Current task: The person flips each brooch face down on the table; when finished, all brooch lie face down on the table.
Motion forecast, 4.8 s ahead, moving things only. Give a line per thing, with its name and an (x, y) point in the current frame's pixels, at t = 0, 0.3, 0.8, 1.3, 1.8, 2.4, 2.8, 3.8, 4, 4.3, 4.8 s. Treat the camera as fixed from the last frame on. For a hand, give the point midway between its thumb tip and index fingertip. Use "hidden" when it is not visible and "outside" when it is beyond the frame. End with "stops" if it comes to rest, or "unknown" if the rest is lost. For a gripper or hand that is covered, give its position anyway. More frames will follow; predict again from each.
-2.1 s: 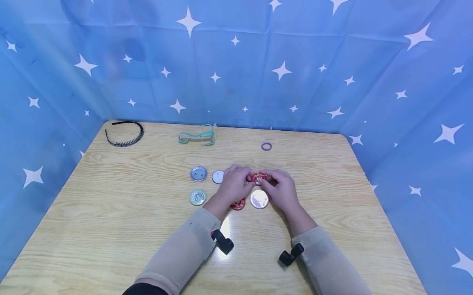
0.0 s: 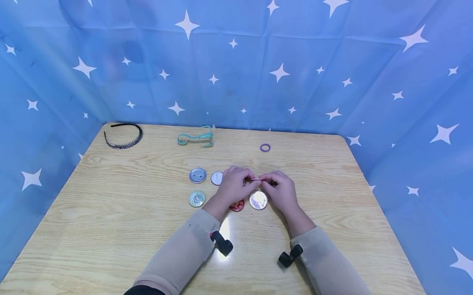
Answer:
left hand: (263, 182) (263, 180) (263, 182) (261, 183) (260, 181) (261, 182) (262, 195) (259, 200) stops
right hand: (266, 180) (266, 181) (267, 181) (269, 182) (268, 182) (270, 183) (271, 190) (266, 201) stops

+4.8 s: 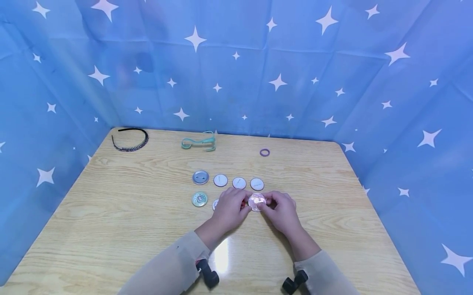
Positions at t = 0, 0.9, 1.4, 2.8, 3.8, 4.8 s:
left hand: (258, 201) (256, 203) (256, 203) (262, 206) (265, 209) (256, 204)
right hand: (266, 202) (267, 205) (266, 206) (266, 209) (264, 212) (265, 208)

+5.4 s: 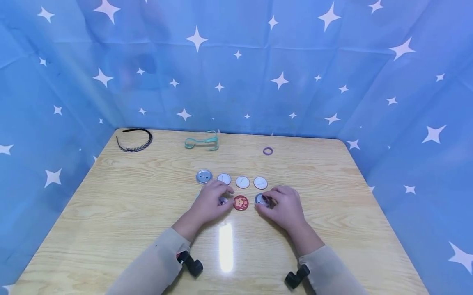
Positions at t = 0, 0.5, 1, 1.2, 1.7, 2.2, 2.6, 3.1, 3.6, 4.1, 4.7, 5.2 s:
right hand: (264, 201) (245, 199) (250, 200) (249, 201) (247, 204) (248, 203) stops

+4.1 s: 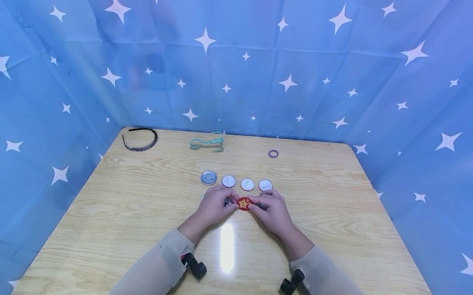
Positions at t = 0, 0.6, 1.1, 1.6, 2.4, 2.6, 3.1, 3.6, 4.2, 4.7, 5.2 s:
left hand: (244, 205) (244, 204) (244, 204) (243, 203) (246, 205) (245, 205) (244, 204) (242, 200) (228, 199) (227, 204) (228, 205)
right hand: (254, 204) (254, 203) (254, 203) (255, 204) (256, 205) (256, 206) (255, 206) (250, 203) (232, 203) stops

